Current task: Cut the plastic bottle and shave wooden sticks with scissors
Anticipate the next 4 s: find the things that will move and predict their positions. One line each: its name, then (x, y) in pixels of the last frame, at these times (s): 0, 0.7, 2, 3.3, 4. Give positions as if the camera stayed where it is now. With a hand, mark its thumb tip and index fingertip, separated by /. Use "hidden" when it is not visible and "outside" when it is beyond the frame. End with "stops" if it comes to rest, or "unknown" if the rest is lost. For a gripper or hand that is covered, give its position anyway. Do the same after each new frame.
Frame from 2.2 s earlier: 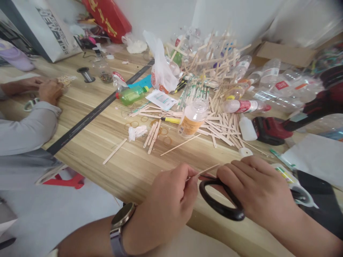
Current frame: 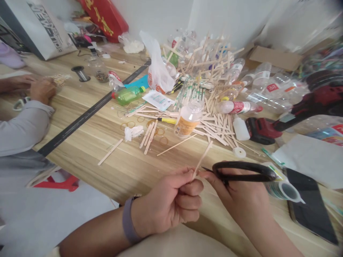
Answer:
black-handled scissors: (233, 172) (216, 179) (217, 180) (224, 198) (229, 180)
flat wooden popsicle stick: (198, 166) (201, 171) (198, 166) (205, 177) (204, 178)
left hand: (198, 171)/(200, 180) (198, 170)/(192, 183) (203, 171)/(200, 181) (199, 184)/(198, 200) (197, 190)/(198, 202)
right hand: (203, 171)/(208, 172) (194, 174)/(205, 193) (189, 183)/(198, 186) (227, 178)/(225, 190) (205, 180)/(207, 184)

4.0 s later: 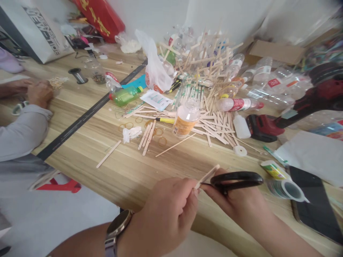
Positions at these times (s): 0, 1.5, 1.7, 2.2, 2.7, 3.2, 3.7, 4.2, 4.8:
black-handled scissors: (228, 182) (232, 189) (242, 191) (230, 184) (226, 183) (230, 181) (223, 187) (225, 176) (225, 176)
flat wooden popsicle stick: (203, 180) (205, 183) (208, 181) (205, 175) (212, 178) (204, 167) (206, 180) (214, 183) (205, 191)
left hand: (194, 192)/(196, 204) (198, 193)/(195, 210) (200, 189)/(200, 206) (196, 191)/(203, 196) (203, 197)/(213, 196) (194, 174)/(202, 180) (197, 173)/(179, 191) (193, 181)/(191, 198) (198, 181)/(195, 192)
right hand: (202, 183)/(205, 185) (204, 188)/(215, 197) (208, 186)/(216, 192) (204, 180)/(213, 199) (205, 178)/(209, 202) (212, 176)/(217, 202) (211, 176)/(219, 188) (219, 182)/(209, 177) (207, 193)/(201, 199)

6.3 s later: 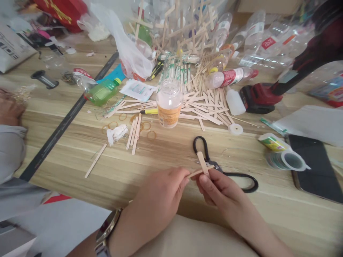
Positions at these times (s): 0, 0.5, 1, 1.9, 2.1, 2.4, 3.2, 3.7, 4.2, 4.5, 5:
flat wooden popsicle stick: (205, 168) (210, 163) (211, 165) (222, 170) (222, 169) (219, 169) (232, 197) (219, 179) (215, 178) (220, 186) (215, 176)
thin round wooden skewer: (189, 176) (176, 183) (178, 184) (170, 186) (171, 186) (170, 188) (191, 206) (168, 188) (166, 187) (182, 200) (166, 184)
left hand: (186, 178)/(190, 182) (182, 181)/(189, 183) (186, 181)/(190, 192) (180, 183)/(189, 191) (181, 183)/(189, 193) (181, 185)/(189, 195) (201, 204)/(198, 226) (178, 192)/(187, 199) (176, 190)/(182, 200) (197, 198)/(189, 215) (177, 189)/(183, 195)
right hand: (200, 173)/(198, 187) (205, 167)/(192, 168) (214, 177)/(199, 170) (223, 169)/(223, 192) (226, 175)/(232, 198) (222, 177)/(229, 194) (230, 195)/(233, 221) (216, 183)/(226, 205) (213, 179)/(224, 201) (220, 185)/(227, 209) (213, 182)/(223, 200)

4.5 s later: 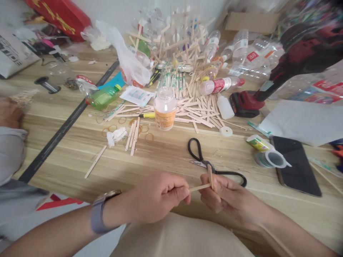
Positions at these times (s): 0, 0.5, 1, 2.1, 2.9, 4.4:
flat wooden popsicle stick: (211, 180) (206, 171) (203, 173) (208, 177) (207, 190) (202, 181)
thin round wooden skewer: (177, 193) (163, 181) (160, 181) (174, 187) (174, 193) (174, 190)
left hand: (190, 190)/(183, 207) (173, 185)/(179, 191) (170, 185)/(176, 190) (187, 186)/(181, 202) (190, 194)/(184, 211) (192, 186)/(181, 203)
right hand: (210, 178)/(217, 201) (203, 176)/(213, 193) (203, 173)/(212, 194) (209, 176)/(214, 198) (213, 195)/(185, 184) (202, 188)/(182, 171)

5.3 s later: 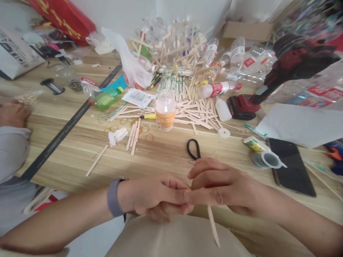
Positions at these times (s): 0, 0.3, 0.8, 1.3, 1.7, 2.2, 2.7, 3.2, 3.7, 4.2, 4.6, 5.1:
flat wooden popsicle stick: (211, 218) (198, 173) (204, 199) (198, 179) (195, 176) (208, 201) (197, 174) (197, 164) (199, 173) (194, 169) (197, 172) (232, 151)
thin round wooden skewer: (164, 178) (161, 175) (163, 196) (174, 185) (159, 173) (165, 192) (160, 171) (173, 179) (158, 178) (173, 179) (162, 173) (190, 150)
left hand: (198, 194)/(183, 211) (175, 179)/(178, 188) (194, 185)/(183, 204) (188, 181)/(183, 196) (177, 176)/(180, 180) (196, 184)/(185, 202) (175, 176)/(181, 177) (189, 172)/(190, 183) (182, 178)/(186, 185) (190, 174)/(188, 188) (182, 171)/(184, 180) (225, 164)/(222, 158)
right hand: (216, 198)/(182, 199) (196, 172)/(179, 157) (209, 193)/(181, 189) (200, 181)/(180, 165) (188, 170)/(179, 178) (201, 183)/(180, 174) (188, 171)/(178, 173) (200, 173)/(184, 157) (197, 179)/(182, 162) (202, 177)/(183, 158) (209, 175)/(192, 154) unknown

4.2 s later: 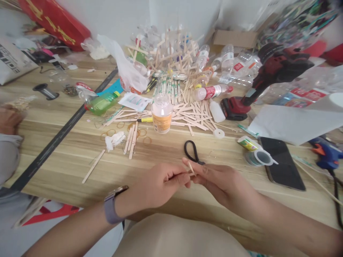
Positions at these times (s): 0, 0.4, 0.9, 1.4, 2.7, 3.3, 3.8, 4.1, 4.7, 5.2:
flat wooden popsicle stick: (192, 170) (195, 172) (227, 150) (225, 164) (231, 194) (217, 186) (210, 187) (214, 205) (209, 179) (207, 187)
thin round wooden skewer: (171, 181) (160, 175) (187, 151) hidden (180, 189) (176, 179) (174, 192) (173, 189) (172, 185) (162, 181)
left hand: (188, 174)/(187, 190) (181, 173)/(183, 181) (221, 163)/(218, 158) unknown
right hand: (200, 177)/(181, 159) (206, 175)/(190, 155) unknown

